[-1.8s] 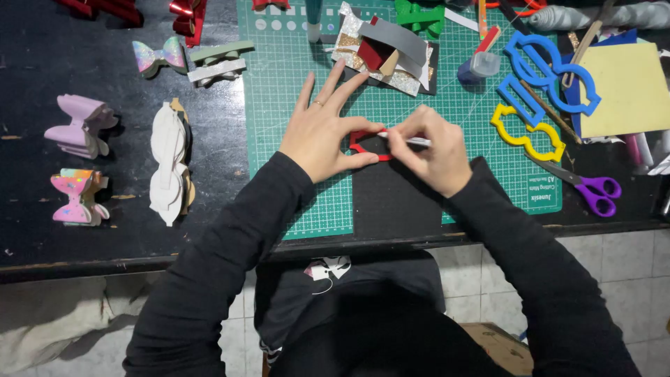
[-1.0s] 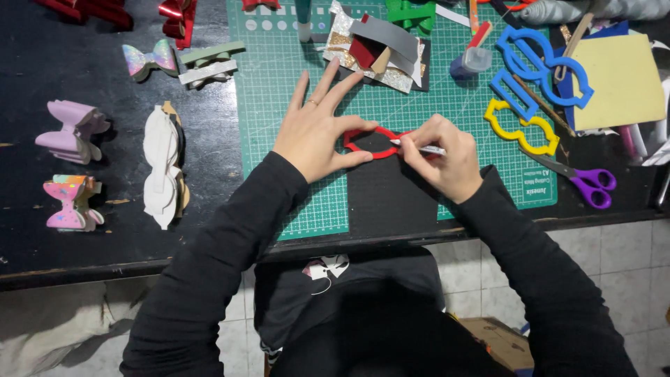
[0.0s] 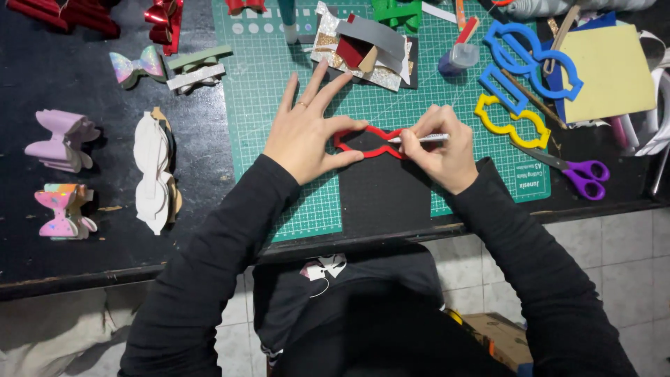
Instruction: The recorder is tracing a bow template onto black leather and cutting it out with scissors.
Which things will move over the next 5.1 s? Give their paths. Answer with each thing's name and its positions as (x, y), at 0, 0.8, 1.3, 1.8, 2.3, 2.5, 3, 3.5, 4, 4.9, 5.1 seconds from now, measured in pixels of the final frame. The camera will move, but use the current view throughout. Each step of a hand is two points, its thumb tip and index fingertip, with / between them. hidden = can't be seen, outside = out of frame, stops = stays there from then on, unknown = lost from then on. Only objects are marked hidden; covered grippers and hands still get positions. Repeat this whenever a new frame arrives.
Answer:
red bow template: (383, 143) (385, 142) (398, 144) (394, 144) (391, 148) (396, 144) (397, 145) (400, 145) (400, 145) (387, 145) (388, 145)
white pen: (421, 138) (443, 138) (463, 133) (436, 136) (429, 141) (443, 137) (451, 139) (459, 147) (461, 144) (428, 135) (429, 137)
left hand: (359, 160)/(357, 130) (385, 161)/(385, 127) (394, 159)/(395, 133) (394, 159)/(390, 136) (396, 159)/(391, 136) (396, 159)/(389, 138) (392, 160)/(388, 138) (394, 160)/(391, 136) (393, 161)/(389, 137) (393, 156)/(395, 133) (393, 156)/(395, 133)
right hand: (403, 131)/(426, 132) (411, 158)/(415, 126) (439, 139)/(429, 123) (420, 136)/(440, 127) (408, 139)/(431, 133) (422, 131)/(444, 130) (430, 131)/(451, 132) (436, 138)/(457, 141) (439, 136)/(460, 137) (408, 133)/(428, 130) (408, 137)/(429, 132)

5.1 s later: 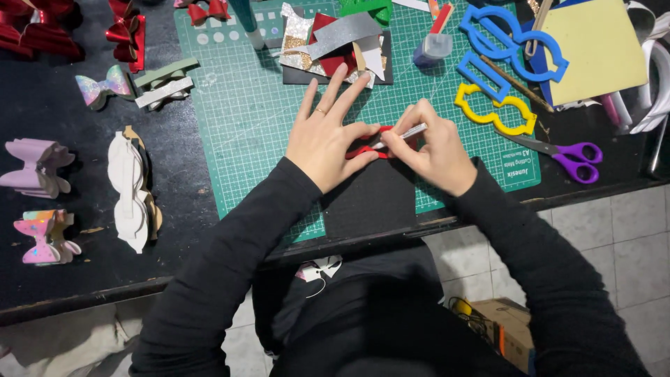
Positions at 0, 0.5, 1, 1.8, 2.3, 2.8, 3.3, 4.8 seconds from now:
red bow template: (368, 146) (380, 142) (379, 143) (378, 145) (405, 135) (443, 134) stops
white pen: (402, 135) (429, 123) (432, 125) (455, 134) (467, 140) (481, 149) stops
black leather sheet: (368, 188) (368, 188) (368, 188) (368, 188) (368, 188) (368, 188) (364, 194) (345, 185)
purple-handled scissors: (561, 154) (561, 154) (561, 154) (561, 154) (561, 154) (561, 154) (561, 154) (562, 174)
left hand: (373, 157)/(373, 133) (373, 158)/(370, 135) (374, 160)/(370, 136) (291, 164)/(277, 154) (349, 210)/(297, 148) (369, 316)/(358, 281) (401, 304)/(401, 253) (379, 223)/(384, 215)
right hand: (385, 136)/(407, 129) (411, 127)/(431, 116) (415, 127)/(434, 120) (450, 148)/(462, 128) (412, 165)/(438, 121) (393, 184)/(409, 122) (392, 197)/(388, 142) (579, 196)/(579, 160)

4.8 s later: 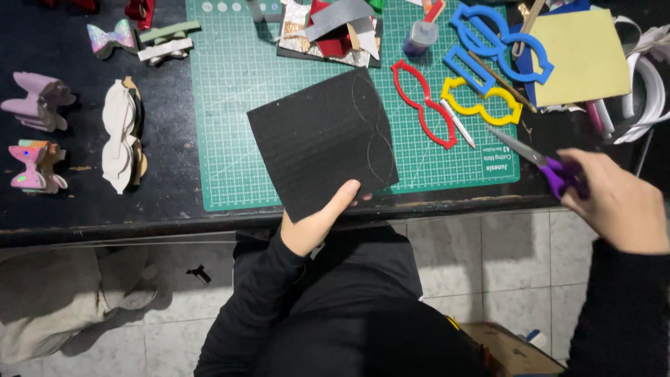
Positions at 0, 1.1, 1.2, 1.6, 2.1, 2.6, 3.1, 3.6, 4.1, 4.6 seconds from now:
black leather sheet: (322, 142) (298, 152) (300, 153) (298, 155) (298, 156) (298, 155) (300, 166) (299, 162) (302, 162) (303, 171)
purple-handled scissors: (549, 168) (384, 229) (385, 228) (385, 228) (386, 231) (386, 231) (387, 228) (390, 229) (391, 230) (387, 225)
left hand: (352, 185)/(360, 180) (342, 202)/(345, 196) (342, 203)/(347, 197) (343, 205)/(348, 200) (344, 205)/(349, 203) (343, 207)/(346, 201) (356, 210)/(363, 228) (351, 212)/(357, 218) (352, 215)/(357, 212) (361, 211)/(367, 237)
right hand: (564, 192)/(566, 155) (371, 278)/(371, 244) (373, 278)/(371, 244) (374, 280)/(373, 245) (370, 278)/(378, 249) (366, 277)/(379, 251) (373, 276)/(368, 248) (385, 281)/(378, 245) (381, 279)/(380, 250) (376, 272)/(362, 244)

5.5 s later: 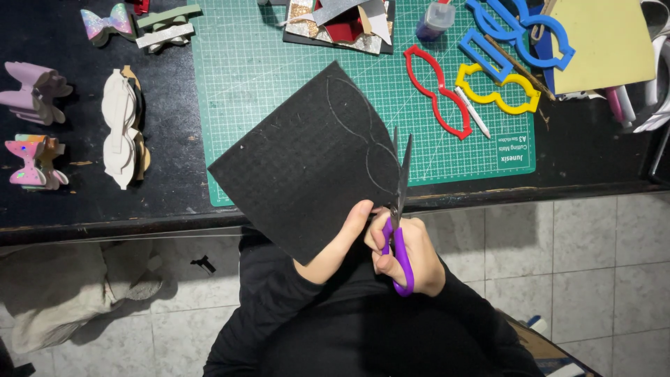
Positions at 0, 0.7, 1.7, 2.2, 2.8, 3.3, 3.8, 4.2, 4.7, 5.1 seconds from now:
black leather sheet: (307, 163) (311, 161) (315, 161) (315, 163) (320, 166) (323, 166) (326, 166) (333, 170) (332, 171) (336, 175)
purple-handled scissors: (397, 220) (402, 218) (404, 222) (404, 223) (406, 224) (409, 224) stops
left hand: (365, 207)/(373, 207) (365, 211)/(374, 225) (358, 216)/(367, 210) (355, 218)/(365, 216) (358, 222)/(363, 223) (357, 223)/(364, 222) (355, 224)/(359, 224) (358, 229)/(362, 225) stops
right hand: (381, 266)/(384, 248) (392, 265)/(388, 246) (400, 272)/(401, 250) (396, 273)/(403, 255) (405, 275)/(405, 256) (405, 278)/(407, 256) (405, 284)/(410, 258) (412, 277)/(412, 254) (414, 280)/(417, 255) (420, 278)/(412, 249)

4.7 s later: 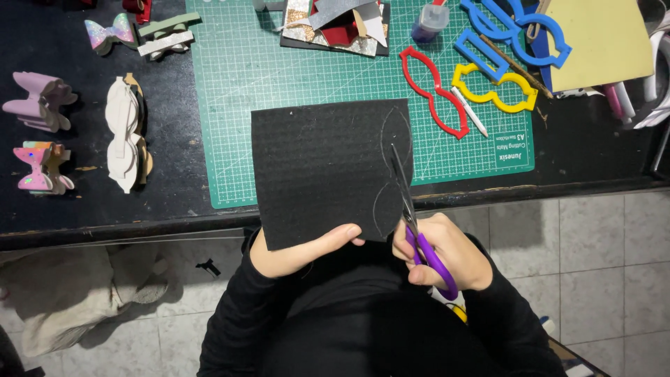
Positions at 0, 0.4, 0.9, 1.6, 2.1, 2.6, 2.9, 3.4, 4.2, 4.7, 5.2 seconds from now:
black leather sheet: (331, 173) (335, 176) (334, 175) (336, 168) (343, 174) (341, 178) (340, 178) (346, 171) (352, 191) (366, 200) (362, 200)
purple-handled scissors: (412, 224) (412, 221) (412, 222) (413, 219) (418, 242) (415, 246) (414, 246) (416, 247) (417, 254) (419, 173) (416, 173)
left hand: (352, 229)/(356, 224) (352, 231)/(358, 227) (348, 232)/(353, 225) (235, 269)/(296, 164) (336, 206)/(333, 177) (338, 212)/(334, 181) (338, 212)/(333, 179) (344, 227)/(327, 168) (342, 202)/(338, 175) (354, 215)/(354, 204) (352, 215)/(351, 196)
right hand: (413, 280)/(418, 256) (419, 278)/(412, 250) (417, 278)/(418, 250) (416, 280)/(417, 252) (404, 260)/(392, 249) (396, 260)/(390, 250) (392, 257)/(390, 242) (394, 252)/(389, 237) (379, 238)/(376, 210) (385, 236)/(375, 216) (388, 243)/(383, 217)

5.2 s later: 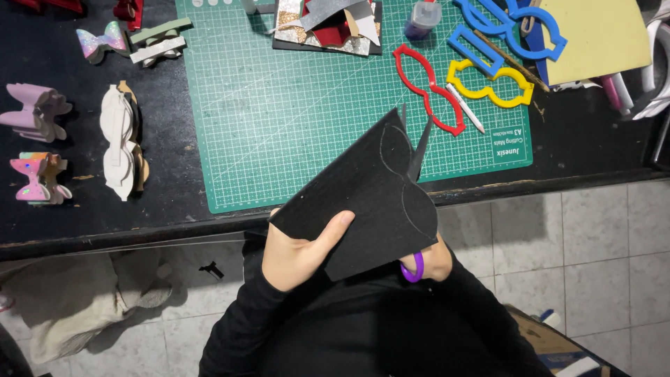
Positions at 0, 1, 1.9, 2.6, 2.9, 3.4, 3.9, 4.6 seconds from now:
black leather sheet: (359, 204) (361, 206) (349, 208) (342, 210) (340, 210) (338, 214) (336, 217) (331, 223)
purple-handled scissors: (416, 173) (418, 177) (414, 194) (412, 204) (411, 204) stops
left hand: (349, 219)/(348, 201) (349, 222)/(347, 196) (339, 223)/(337, 190) (334, 224)/(331, 182) (332, 223)/(330, 185) (330, 227)/(325, 181) (327, 229)/(324, 184) (323, 232)/(326, 201)
right hand: (389, 244)/(383, 218) (393, 238)/(393, 199) (394, 243)/(392, 223) (400, 237)/(394, 218) (408, 235)/(400, 220) (402, 245)/(413, 225) (394, 244)/(412, 228) (403, 250)/(409, 237)

